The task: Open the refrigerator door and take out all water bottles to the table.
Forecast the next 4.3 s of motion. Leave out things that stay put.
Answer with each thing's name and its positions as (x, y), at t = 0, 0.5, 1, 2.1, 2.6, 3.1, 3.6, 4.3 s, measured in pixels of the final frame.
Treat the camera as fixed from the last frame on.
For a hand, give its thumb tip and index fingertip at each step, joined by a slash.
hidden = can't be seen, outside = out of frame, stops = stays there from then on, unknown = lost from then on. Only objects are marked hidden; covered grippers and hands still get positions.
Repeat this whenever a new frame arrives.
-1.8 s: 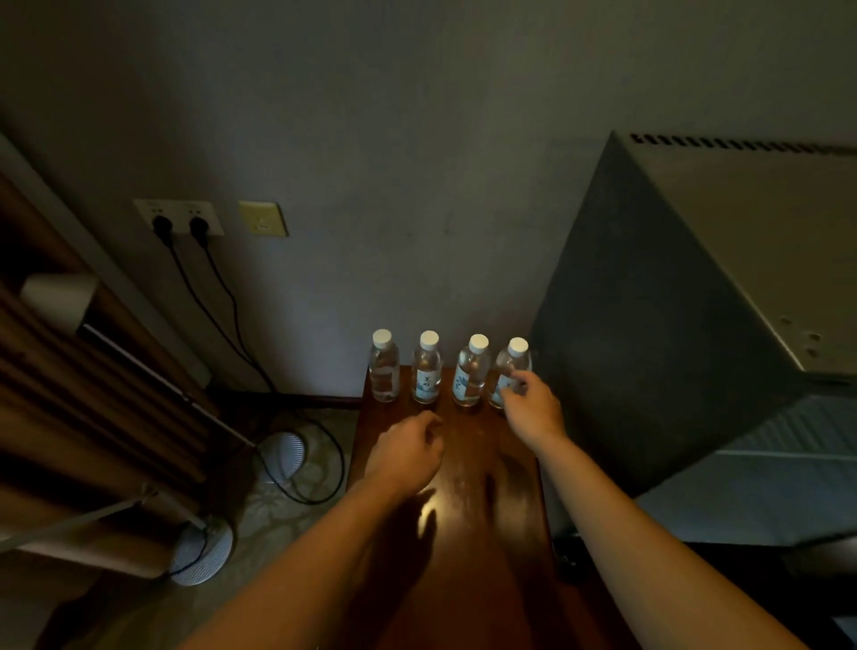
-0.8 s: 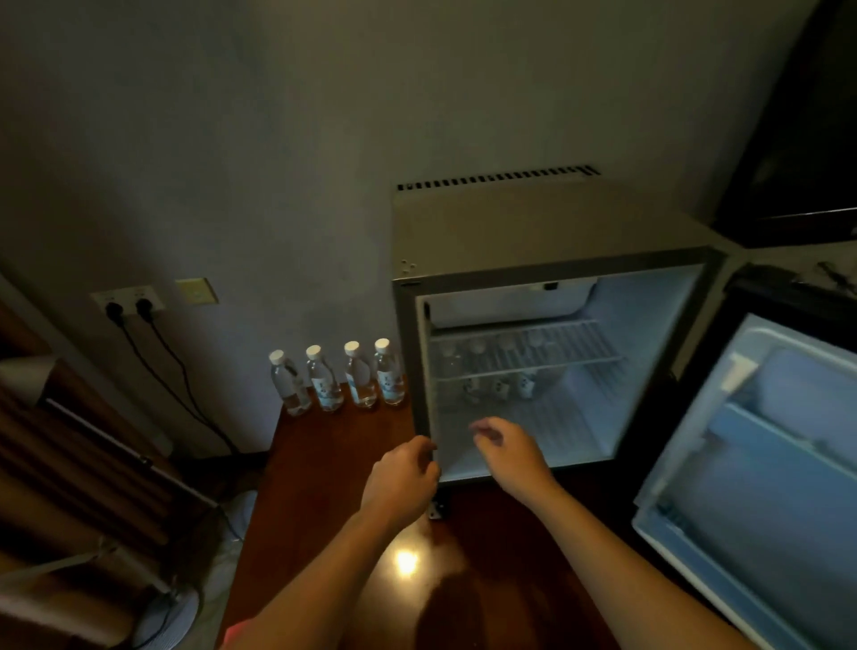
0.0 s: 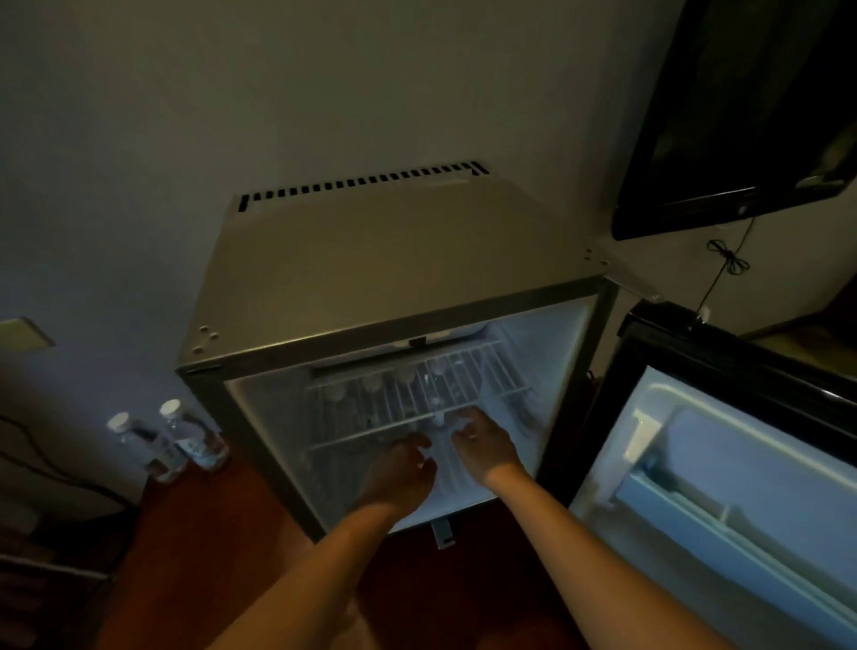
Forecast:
clear water bottle with white cap: (437, 394) (443, 400) (450, 406) (407, 564) (300, 602) (198, 592) (148, 591) (141, 557)
left hand: (429, 453)/(431, 441) (416, 437)/(416, 442) (402, 422)/(402, 428) (416, 607)/(390, 551) (315, 645)/(284, 599) (195, 626)/(175, 597) (123, 612)/(120, 589) (108, 568)/(109, 553)

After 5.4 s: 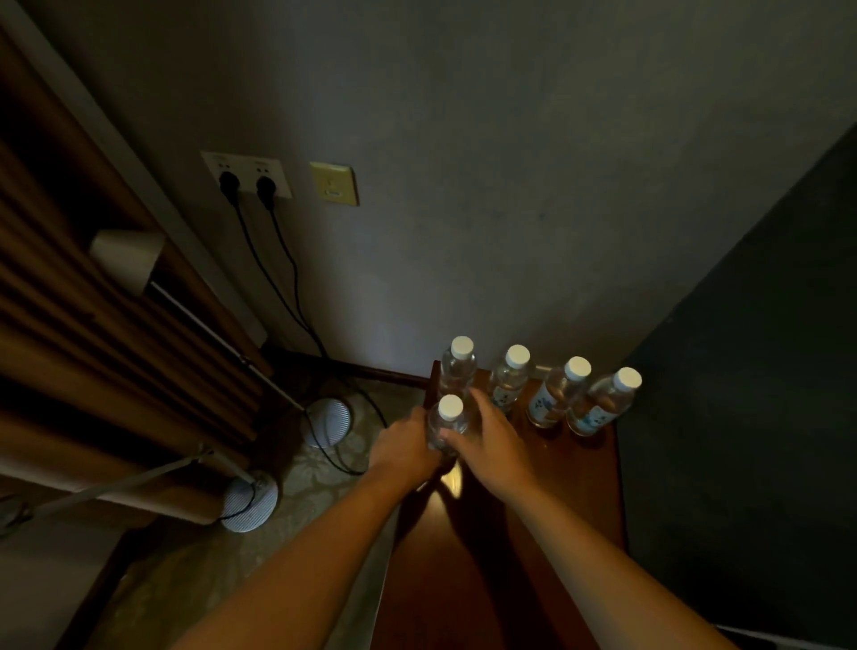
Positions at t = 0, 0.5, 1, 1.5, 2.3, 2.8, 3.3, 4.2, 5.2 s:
clear water bottle with white cap: (840, 503) (840, 503) (840, 503) (840, 503) (840, 503) (840, 503) (840, 503) (853, 510) outside
left hand: (447, 442)/(429, 418) (445, 455)/(435, 441) (542, 546)/(531, 524) outside/(685, 634) outside outside outside/(850, 576) (820, 570)/(844, 594) outside
right hand: (439, 428)/(464, 383) (488, 459)/(492, 422) (612, 551)/(602, 511) outside/(771, 648) outside outside outside (854, 523)/(853, 540) outside

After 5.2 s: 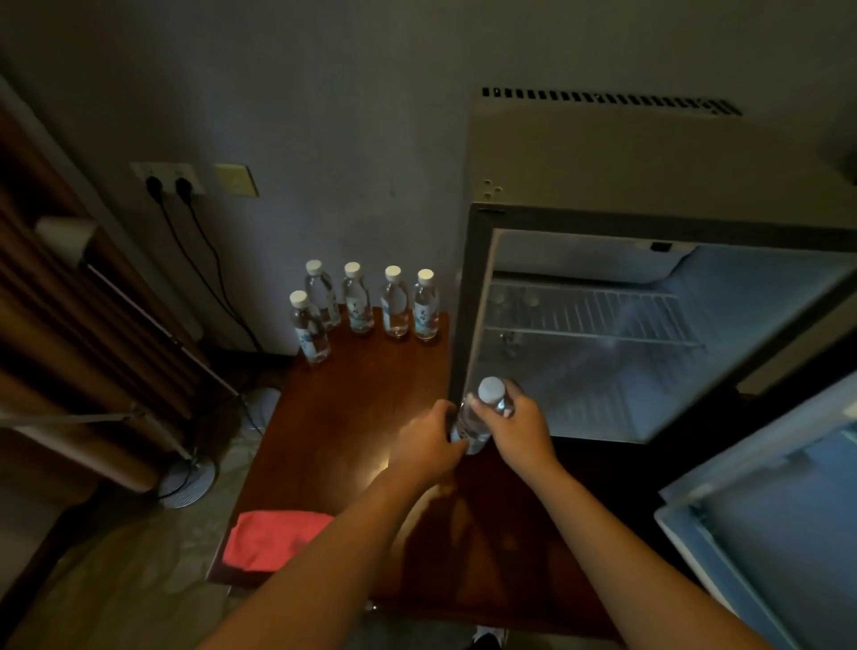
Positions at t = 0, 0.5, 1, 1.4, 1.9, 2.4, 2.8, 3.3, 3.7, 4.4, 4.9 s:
clear water bottle with white cap: (478, 415) (371, 430) (351, 420) (357, 404) (354, 387) (356, 357) (358, 340) (357, 337) (352, 330) stops
left hand: (468, 437)/(456, 409) (375, 458)/(358, 429) (347, 438)/(339, 416) (349, 415)/(342, 401) (352, 399)/(342, 378) (354, 363)/(342, 357) (350, 348)/(341, 338) (349, 343)/(340, 337) (336, 339)/(332, 334) (327, 340)/(329, 332) (365, 361)/(364, 346)
right hand: (470, 399)/(479, 389) (357, 422)/(358, 405) (335, 406)/(335, 388) (344, 389)/(346, 372) (342, 375)/(338, 358) (343, 342)/(339, 326) (346, 324)/(343, 308) (344, 319)/(342, 305) (347, 304)/(356, 295) (351, 322)/(359, 314) (379, 353)/(375, 345)

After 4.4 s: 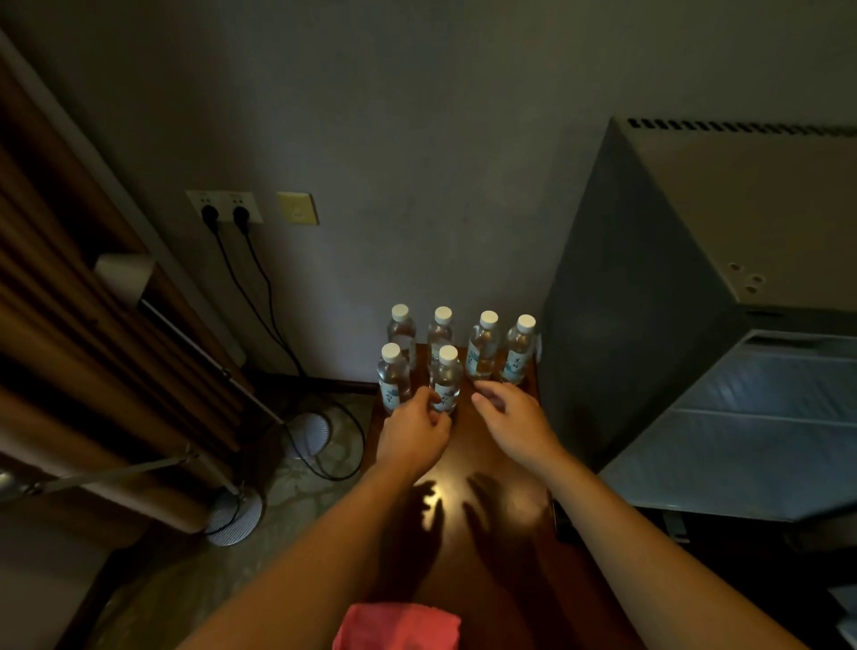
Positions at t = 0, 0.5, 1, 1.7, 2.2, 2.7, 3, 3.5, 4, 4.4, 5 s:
clear water bottle with white cap: (641, 385) (641, 385) (641, 385) (641, 385) (641, 385) (654, 393) (688, 425) (704, 486) (627, 519) (541, 520) (495, 497)
left hand: (444, 411)/(442, 399) (498, 442)/(489, 420) (638, 496)/(630, 478) (699, 460)/(700, 445) (664, 444)/(658, 433) (656, 444)/(651, 436) (668, 457)/(663, 446) (668, 522)/(666, 496) (636, 544)/(604, 512) (549, 541)/(527, 509) (492, 510)/(473, 493)
right hand: (474, 392)/(475, 378) (522, 437)/(509, 423) (682, 486)/(659, 479) (734, 442)/(718, 417) (656, 394)/(656, 383) (648, 399)/(648, 394) (683, 417)/(682, 403) (700, 472)/(704, 455) (645, 515)/(634, 486) (544, 517)/(545, 491) (488, 497)/(486, 479)

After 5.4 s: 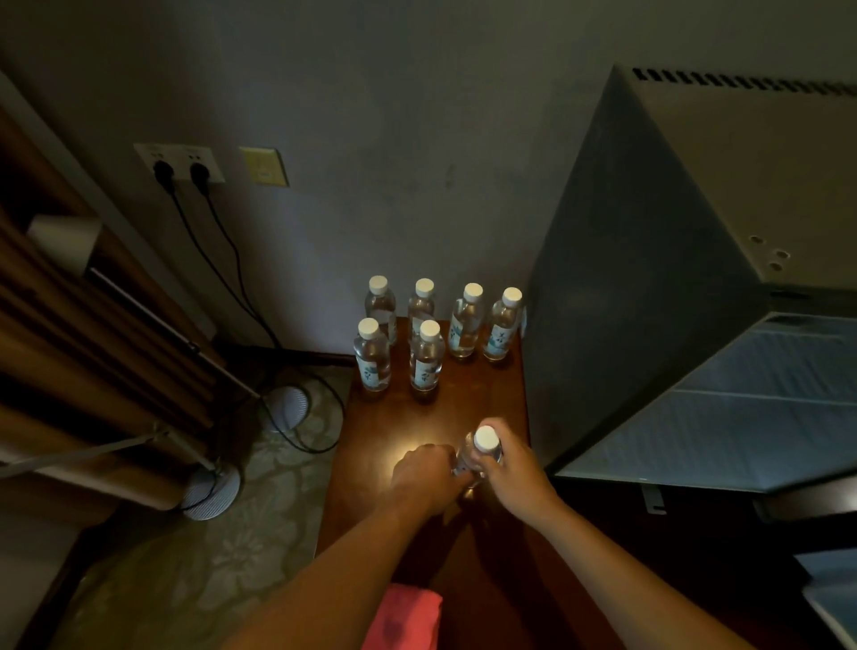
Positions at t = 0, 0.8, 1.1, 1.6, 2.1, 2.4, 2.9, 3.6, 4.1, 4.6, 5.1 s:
clear water bottle with white cap: (478, 456) (471, 377) (470, 361) stops
clear water bottle with white cap: (626, 363) (626, 363) (626, 363) (626, 363) (626, 363) (626, 363) (626, 363) (626, 363) (613, 363) (630, 408) (630, 480)
left hand: (474, 469)/(454, 465) (463, 414)/(467, 385) (467, 405)/(469, 377) (455, 408)/(453, 378) (458, 423)/(461, 408) (487, 456)/(490, 441) (600, 474)/(599, 463) (631, 457)/(629, 440) (622, 458)/(614, 435) (609, 479)/(604, 462) (588, 501)/(582, 477)
right hand: (471, 454)/(470, 434) (468, 362)/(469, 340) (467, 348)/(470, 328) (470, 351)/(490, 328) (479, 390)/(470, 377) (514, 448)/(504, 442) (636, 459)/(628, 461) (615, 382)/(619, 351) (590, 355)/(606, 330) (611, 387)/(612, 367) (606, 450)/(613, 434)

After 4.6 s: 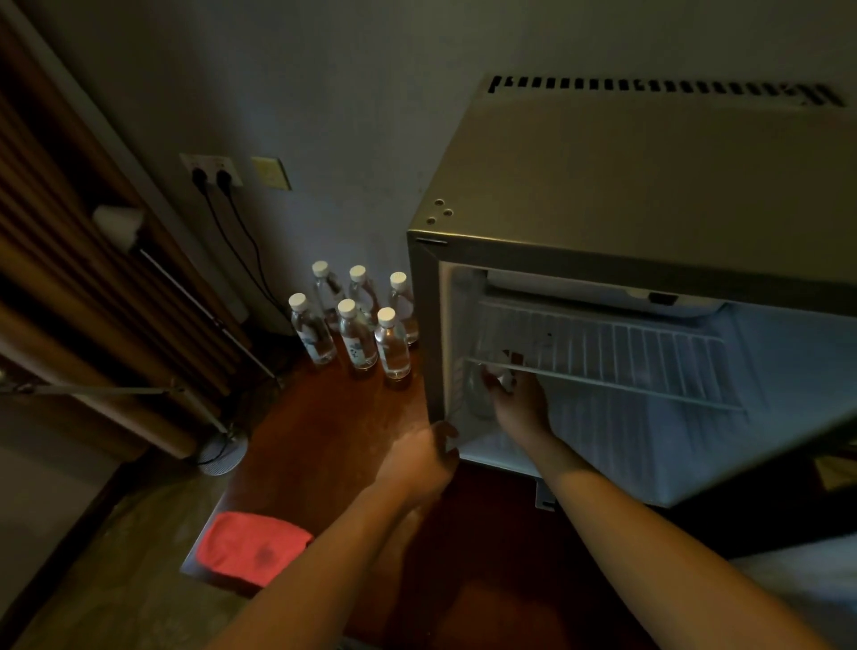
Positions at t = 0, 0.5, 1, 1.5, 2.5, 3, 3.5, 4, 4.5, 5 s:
clear water bottle with white cap: (487, 387) (457, 443) (375, 460) (353, 431) (401, 384) (410, 351) (416, 338) (412, 336) (389, 340) (381, 354)
left hand: (454, 449)/(458, 435) (420, 462)/(429, 444) (355, 486)/(370, 466) (338, 469)/(359, 432) (385, 410)/(401, 384) (383, 393)/(393, 371) (383, 382)/(392, 361) (356, 372)/(369, 358) (310, 389)/(324, 373) (251, 472)/(269, 457)
right hand: (481, 369)/(498, 355) (451, 421)/(468, 410) (378, 443)/(389, 426) (358, 412)/(371, 395) (405, 372)/(425, 357) (414, 342)/(432, 328) (417, 330)/(437, 319) (403, 337)/(434, 328) (370, 359)/(396, 345) (315, 445)/(336, 418)

